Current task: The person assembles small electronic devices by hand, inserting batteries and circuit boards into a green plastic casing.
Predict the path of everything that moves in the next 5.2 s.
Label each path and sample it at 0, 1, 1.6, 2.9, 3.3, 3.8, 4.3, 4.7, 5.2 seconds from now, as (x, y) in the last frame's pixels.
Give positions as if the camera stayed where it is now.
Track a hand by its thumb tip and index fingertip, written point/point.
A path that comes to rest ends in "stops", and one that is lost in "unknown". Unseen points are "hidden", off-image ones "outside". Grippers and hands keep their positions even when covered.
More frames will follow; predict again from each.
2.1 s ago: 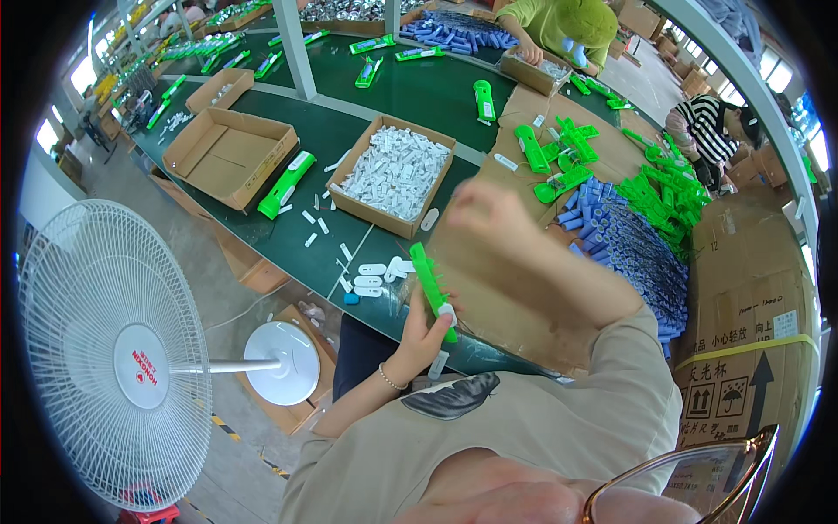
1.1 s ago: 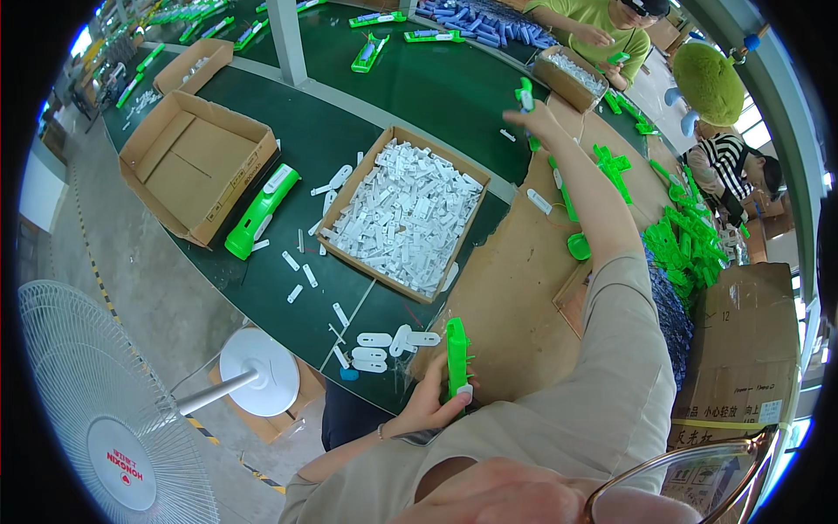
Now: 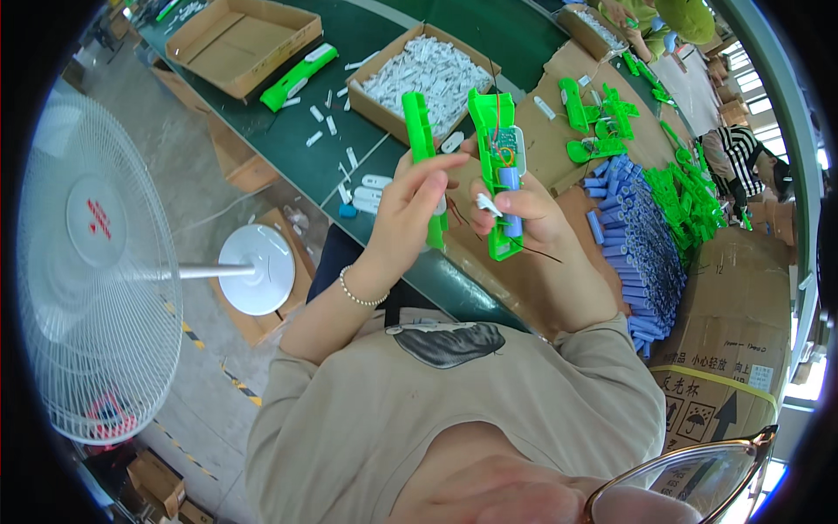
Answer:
green plastic casing: (423, 164) (430, 199) (464, 231) (462, 229) (454, 210) (447, 209) (422, 203) (438, 205) (443, 208)
green casing with battery and circuit board: (500, 173) (567, 199) (590, 207) (575, 274) (567, 232) (549, 201) (514, 178) (569, 77) (528, 50)
small white plastic clip: (488, 206) (474, 235) (495, 228) (486, 219) (475, 214) (469, 220) (436, 206) hidden hidden
left hand: (442, 181)/(460, 166) (468, 241)/(472, 222) (489, 250)/(489, 252) (480, 234)/(489, 240) (482, 237)/(479, 245) (471, 229)/(474, 234) (444, 211)/(452, 209) (460, 238)/(459, 207) (454, 255)/(449, 205)
right hand: (502, 201)/(466, 154) (537, 182)/(537, 142) (562, 183)/(575, 153) (507, 232)/(572, 217) (517, 208)/(556, 178) (506, 189)/(525, 158) (477, 193)/(487, 152) (557, 80)/(555, 76) (540, 63)/(550, 58)

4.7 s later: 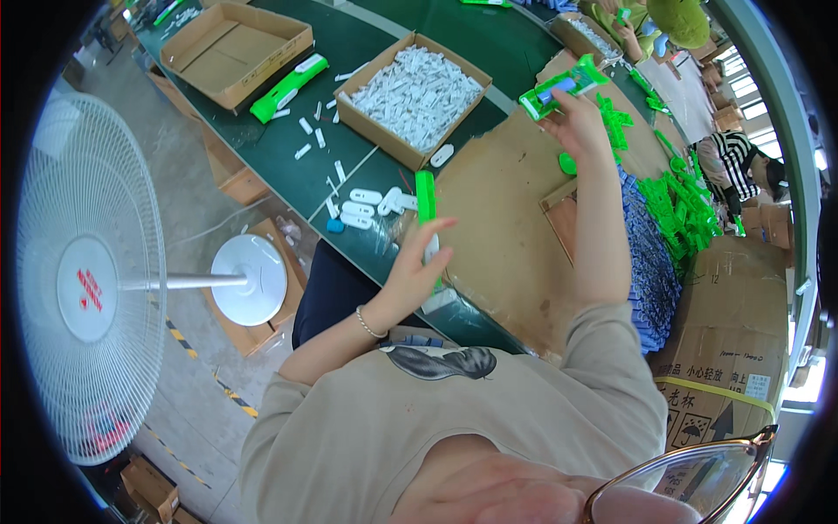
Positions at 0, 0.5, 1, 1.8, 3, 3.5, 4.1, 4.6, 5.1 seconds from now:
green plastic casing: (427, 220) (433, 223) (403, 191) (420, 215) (447, 273) (423, 220) (423, 211) (430, 228) (442, 241)
green casing with battery and circuit board: (563, 88) (518, 62) stops
left hand: (449, 254)/(449, 222) (444, 271)/(439, 219) (409, 229)/(386, 140) (431, 255)/(409, 173) (441, 267)/(442, 218) (433, 252)/(431, 206) (422, 237)/(425, 208) (434, 254)/(439, 226) (443, 270)/(448, 227)
right hand: (551, 91)/(549, 86) (535, 73)/(545, 68) (437, 292)/(409, 232) (525, 254)/(510, 261) (477, 244)/(458, 209) (451, 234)/(452, 209) (439, 256)/(444, 253) (563, 234)/(569, 229) (523, 261)/(530, 238)

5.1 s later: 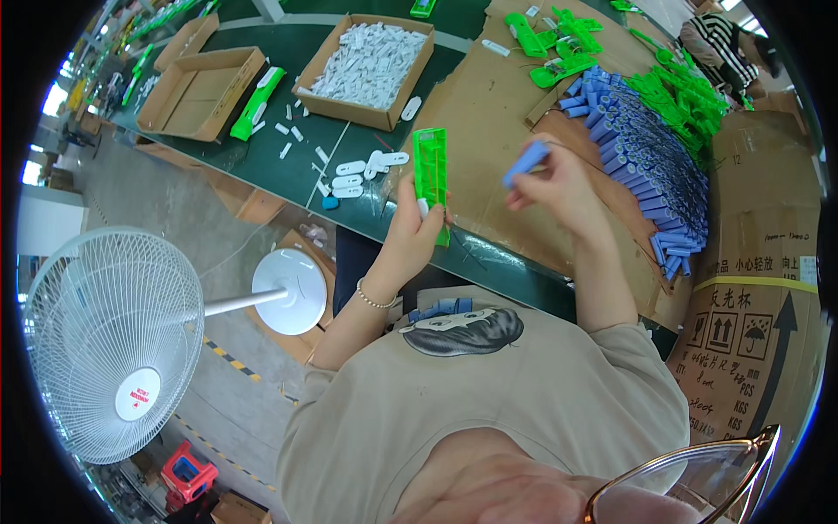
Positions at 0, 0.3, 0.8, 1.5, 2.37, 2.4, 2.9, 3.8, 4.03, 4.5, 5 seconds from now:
green plastic casing: (431, 183) (432, 179) (412, 192) (334, 224) (304, 192) (312, 195) (360, 198) (399, 212) (390, 197) (383, 192) outside
blue cylindrical battery: (525, 164) (447, 183) (405, 197) (328, 215) (296, 191) (304, 194) (353, 190) (397, 187) (388, 173) (382, 168) outside
small white plastic clip: hidden hidden hidden hidden (379, 193) (386, 197) (411, 191) (391, 160) (399, 146) (401, 145) hidden
left hand: (441, 212)/(433, 169) (440, 213)/(430, 169) (434, 224)/(427, 183) (354, 214)/(363, 199) (365, 194)/(346, 159) (373, 196)/(356, 159) (408, 195)/(391, 166) (413, 193)/(427, 182) (410, 181)/(421, 171) (413, 186)/(415, 169) (405, 211)/(402, 177)
right hand: (517, 179)/(519, 155) (449, 195)/(454, 157) (437, 169)/(438, 137) (357, 64)/(359, 59) (385, 183)/(381, 184) (390, 186)/(384, 187) (425, 184)/(441, 189) (405, 157)/(401, 146) (408, 146)/(399, 144) (407, 145)/(398, 140) (463, 13)/(459, 15)

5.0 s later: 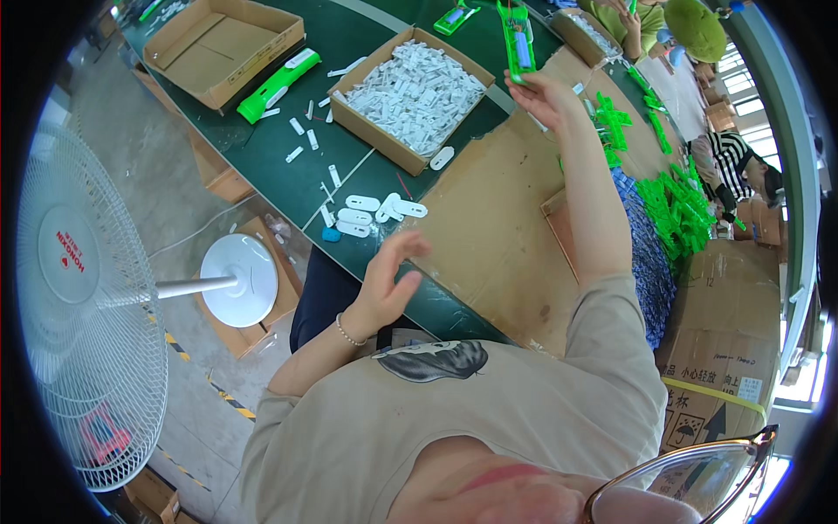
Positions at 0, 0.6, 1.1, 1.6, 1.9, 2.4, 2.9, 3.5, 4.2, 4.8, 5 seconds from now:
green plastic casing: (519, 39) (522, 66) stops
green plastic casing: (569, 117) (569, 117) (539, 224) (453, 209) (333, 194) (422, 212) (447, 223) (457, 227) (446, 249) (427, 219) (429, 222)
blue cylindrical battery: (521, 50) (524, 67) stops
left hand: (410, 267)/(414, 229) (425, 270)/(430, 248) (481, 279)/(489, 236) (447, 251)/(458, 208) (353, 224)/(327, 166) (403, 233)/(413, 190) (434, 256)/(442, 218) (438, 255)/(418, 200) (449, 278)/(435, 208) (425, 260)/(414, 208) (422, 259)/(413, 212)
right hand: (524, 73)/(518, 73) (556, 105)/(571, 93) (577, 232)/(556, 205) (538, 173)/(447, 165) (437, 283)/(383, 242) (536, 272)/(506, 263) (502, 237)/(498, 266) (459, 221)/(462, 179) (457, 235)/(447, 186) (438, 250)/(440, 241) (444, 247)/(442, 244)

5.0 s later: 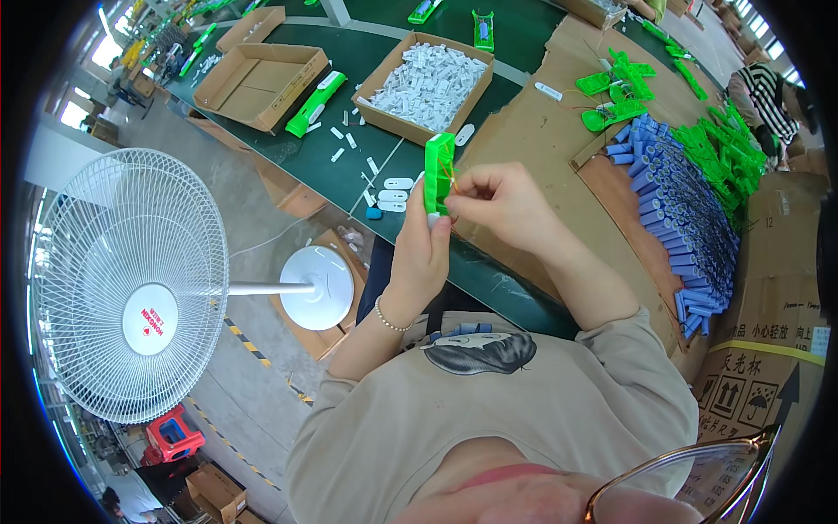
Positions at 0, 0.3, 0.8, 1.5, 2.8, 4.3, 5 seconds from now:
green plastic casing: (439, 181) (431, 179) (470, 197) (455, 222) (392, 229) (432, 212) (466, 232)
blue cylindrical battery: hidden hidden hidden (609, 125) (392, 217) (435, 211) (474, 218)
small white plastic clip: hidden hidden hidden hidden hidden (475, 220) (484, 187)
left hand: (442, 217)/(428, 177) (440, 216)/(432, 181) (466, 226)/(469, 195) (466, 242)/(469, 198) (420, 235)/(424, 219) (468, 231)/(454, 204) (482, 243)/(485, 221)
right hand: (454, 199)/(455, 200) (448, 232)/(457, 233) (485, 242)/(489, 235) (605, 142)/(609, 131) (415, 167)/(406, 144) (490, 222)/(499, 224) (491, 194)/(489, 186)

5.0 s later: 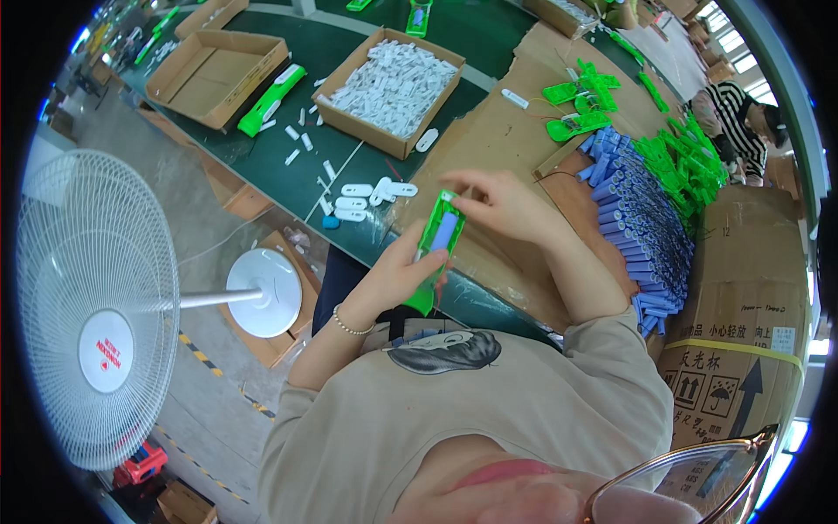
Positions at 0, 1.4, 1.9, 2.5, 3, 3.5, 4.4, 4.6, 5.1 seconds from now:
green plastic casing: (436, 249) (487, 35) stops
green plastic casing: (576, 126) (566, 138) (432, 182) (291, 196) (333, 161) (405, 179) (420, 187) (421, 186) (426, 199)
blue cylindrical battery: (444, 233) (487, 35) stops
left hand: (446, 255)/(447, 231) (442, 251)/(442, 219) (402, 212)/(433, 172) (345, 223)/(274, 176) (358, 214)/(323, 162) (407, 223)/(396, 173) (426, 234)/(408, 185) (427, 233)/(410, 185) (433, 246)/(418, 199)
right hand: (456, 204)/(453, 196) (581, 133)/(561, 114) (448, 198)/(444, 168) (391, 268)/(370, 231) (490, 255)/(436, 246) (494, 212)/(466, 249) (484, 189)/(482, 241) (482, 193)/(479, 243) (480, 182)/(476, 228)

